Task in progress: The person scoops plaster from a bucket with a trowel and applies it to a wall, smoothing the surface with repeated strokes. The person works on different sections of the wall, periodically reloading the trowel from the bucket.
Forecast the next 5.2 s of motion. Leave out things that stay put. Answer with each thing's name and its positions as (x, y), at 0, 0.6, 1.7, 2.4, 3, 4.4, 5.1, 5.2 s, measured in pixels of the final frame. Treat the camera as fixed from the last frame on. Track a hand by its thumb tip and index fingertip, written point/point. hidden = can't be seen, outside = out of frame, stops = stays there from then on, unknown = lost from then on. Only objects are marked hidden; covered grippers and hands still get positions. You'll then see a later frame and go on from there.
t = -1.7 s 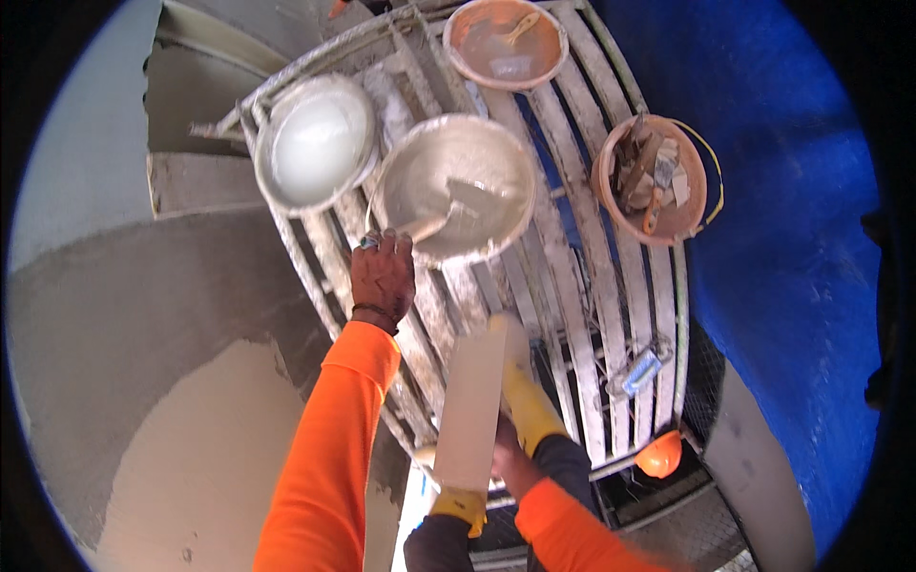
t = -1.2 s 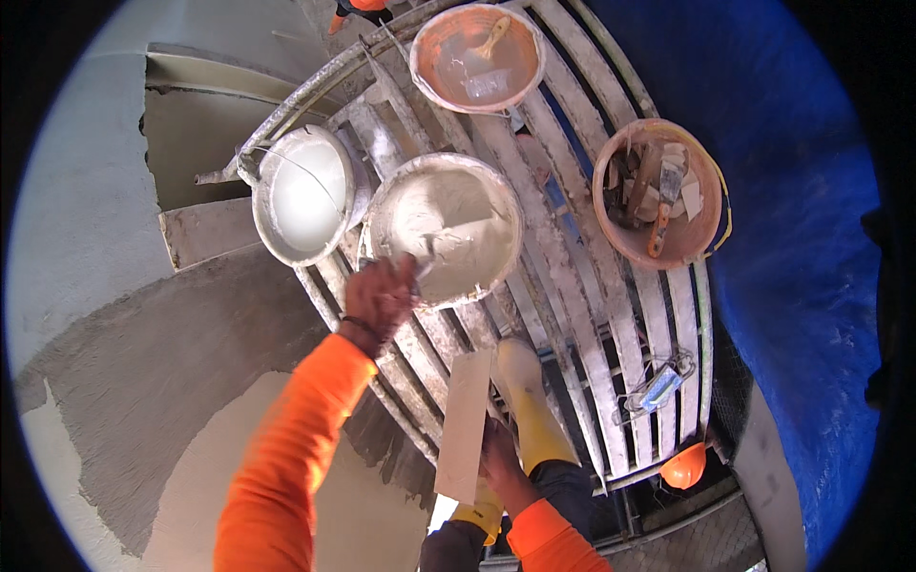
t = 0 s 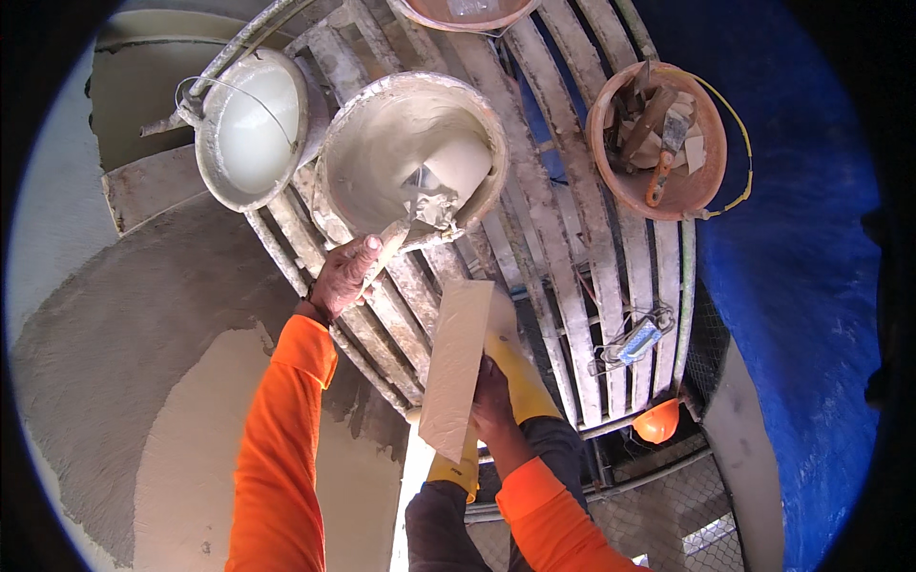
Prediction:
large rectangular plastering trowel: (458, 369) hidden hidden hidden (264, 509) (292, 476) outside outside
small wooden-handled scoop trowel: (415, 212) (387, 280) (366, 238) (363, 252) stops
left hand: (375, 235)/(386, 252) (362, 347)/(346, 309) (370, 311)/(350, 280) (426, 524)/(408, 513) (418, 566)/(408, 558) outside/(425, 569) outside/(410, 565) outside/(406, 566)

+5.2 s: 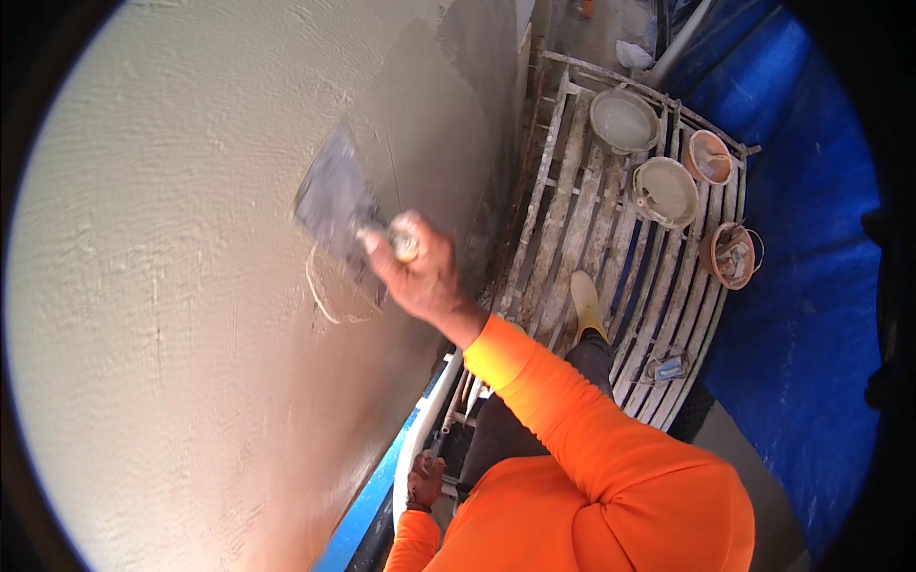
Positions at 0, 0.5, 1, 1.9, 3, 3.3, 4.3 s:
large rectangular plastering trowel: (348, 217) (307, 475) (481, 195) (476, 69) (354, 297) (433, 255) (366, 310)
left hand: (441, 461)/(430, 453) (444, 470)/(437, 461) (442, 445)/(432, 440) (462, 406)/(449, 400) (449, 499)/(441, 494) (452, 496)/(444, 492) (458, 480)/(450, 474)
right hand: (369, 243)/(390, 245) (339, 468)/(349, 453) (512, 170)/(467, 171) (481, 60)/(487, 79) (368, 327)/(384, 323) (432, 255)/(441, 262) (364, 334)/(378, 336)

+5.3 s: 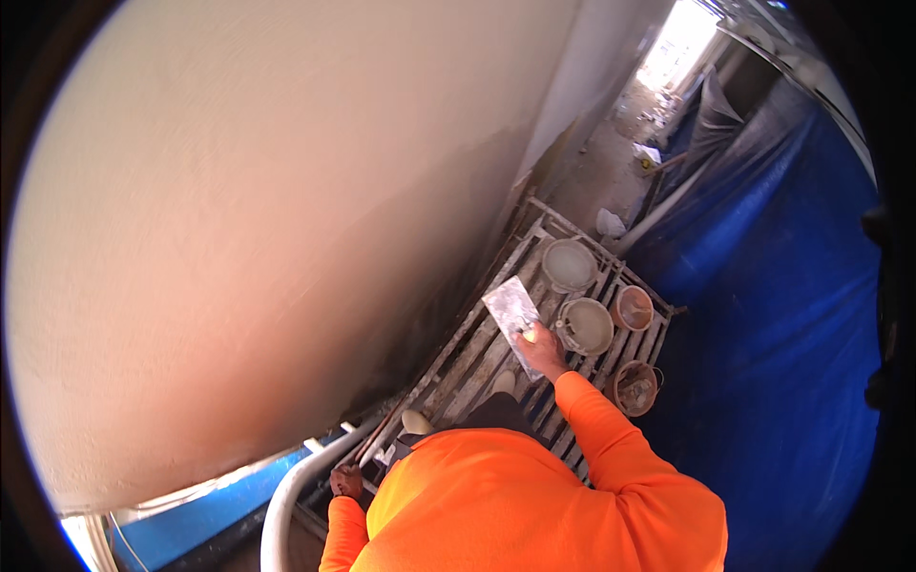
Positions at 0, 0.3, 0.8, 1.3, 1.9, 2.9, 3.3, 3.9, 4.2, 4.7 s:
large rectangular plastering trowel: (517, 325) (591, 364) (625, 395) (637, 391) (554, 356) (566, 362) (579, 367) (581, 347) stops
left hand: (358, 467)/(352, 461) (380, 435)/(363, 411) (448, 356)/(437, 334) (475, 304)/(470, 296) (549, 337)/(546, 325) (568, 335)/(560, 328) (569, 333)/(561, 331) (551, 317)/(561, 311) (546, 311)/(555, 305) (550, 327)/(557, 322)
right hand: (514, 337)/(530, 329) (589, 375)/(599, 373) (625, 394)/(638, 393) (657, 372)/(650, 376) (563, 363)/(555, 365) (572, 368)/(565, 368) (586, 373)/(579, 367) (589, 352)/(583, 340) (589, 360)/(582, 349) (586, 350)/(576, 343)

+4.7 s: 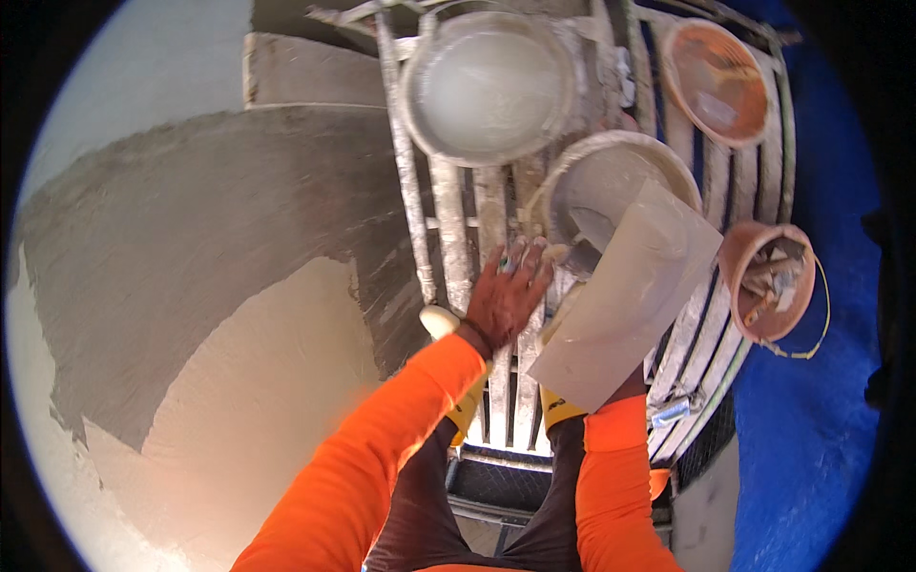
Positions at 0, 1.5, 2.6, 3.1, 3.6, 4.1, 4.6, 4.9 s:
large rectangular plastering trowel: (625, 297) (328, 234) (286, 246) (371, 251) (316, 213) (191, 300) (186, 386) (248, 364)
left hand: (526, 294)/(540, 266) (347, 363)/(343, 357) (353, 357)/(347, 352) (350, 354)/(341, 348) (347, 349)/(340, 344) (353, 345)/(348, 340) stops
right hand: (643, 288)/(614, 271) (329, 220)/(339, 232) (283, 242)/(295, 242) (372, 238)/(380, 247) (316, 202)/(326, 208) (207, 304)/(220, 296) (214, 380)/(208, 371) (265, 358)/(264, 352)

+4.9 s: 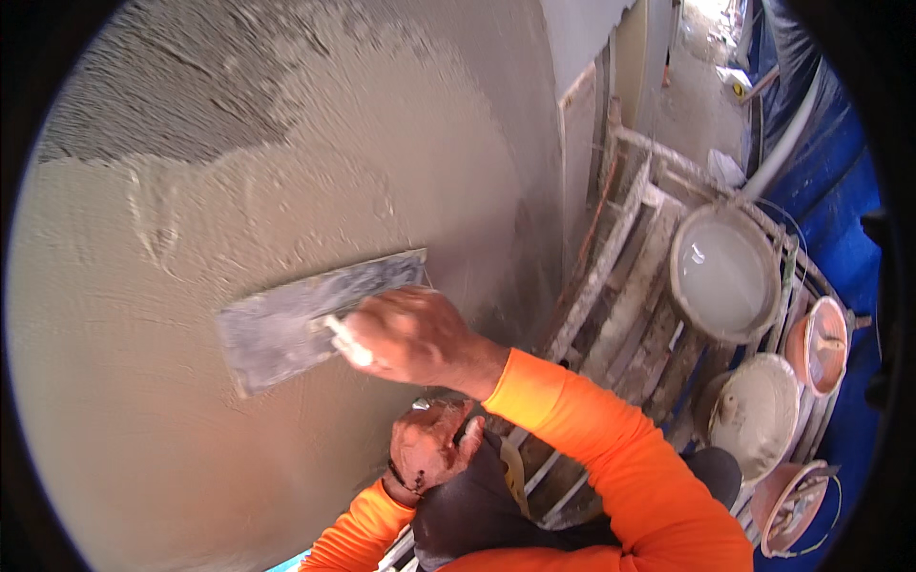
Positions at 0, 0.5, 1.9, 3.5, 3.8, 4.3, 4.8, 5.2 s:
large rectangular plastering trowel: (323, 317) (501, 275) (223, 65) (287, 288) (270, 265) hidden (254, 54) (345, 151)
left hand: (476, 424)/(468, 410) (475, 429)/(463, 414) (477, 421)/(466, 401) (477, 415)/(467, 396) (478, 415)/(466, 395) (517, 423)/(498, 383) (581, 430)/(588, 407) (591, 448)/(595, 444)
right hand: (355, 337)/(372, 328) (511, 327)/(515, 307) (294, 131)/(314, 83) (311, 326)/(330, 299) (301, 285)/(318, 276) unknown

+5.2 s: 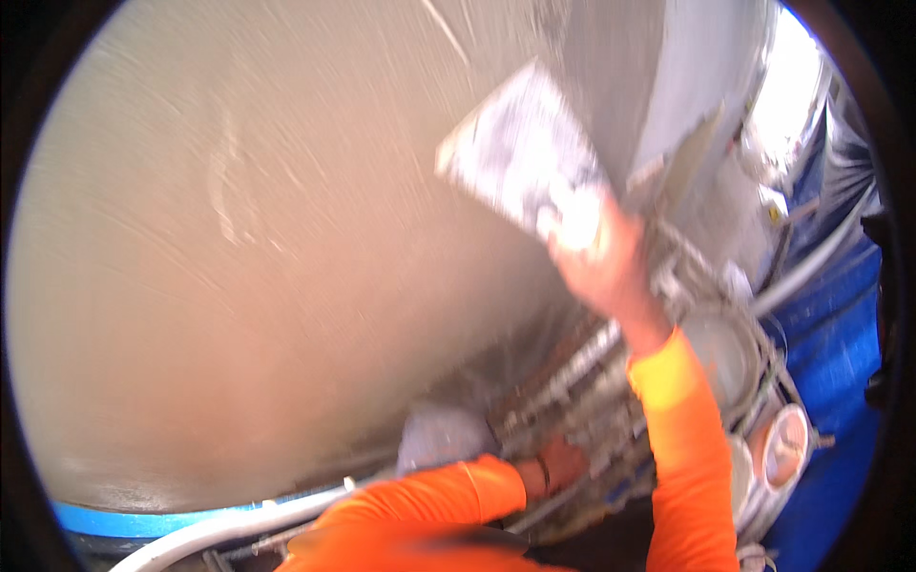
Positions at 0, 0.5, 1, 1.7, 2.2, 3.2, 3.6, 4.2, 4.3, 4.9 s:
large rectangular plastering trowel: (527, 160) (427, 151) outside outside (400, 307) (585, 310) (654, 282) (783, 515) (782, 524) outside
small wooden-handled scoop trowel: hidden hidden hidden hidden hidden hidden hidden (700, 474) (700, 475) (724, 478)
left hand: (566, 470)/(570, 469) (563, 465)/(574, 450) (561, 467)/(574, 449) (565, 474)/(574, 460) (581, 485)/(586, 474) (569, 485)/(576, 471) (580, 463)/(580, 458) (668, 463)/(682, 443) (677, 463)/(693, 446) (726, 463)/(726, 458)
right hand: (548, 230)/(571, 207) (460, 181)/(478, 175) outside outside (429, 326)/(436, 323) (580, 324)/(584, 324) (669, 289)/(673, 288) (794, 527)/(793, 512) (793, 535)/(791, 522) unknown

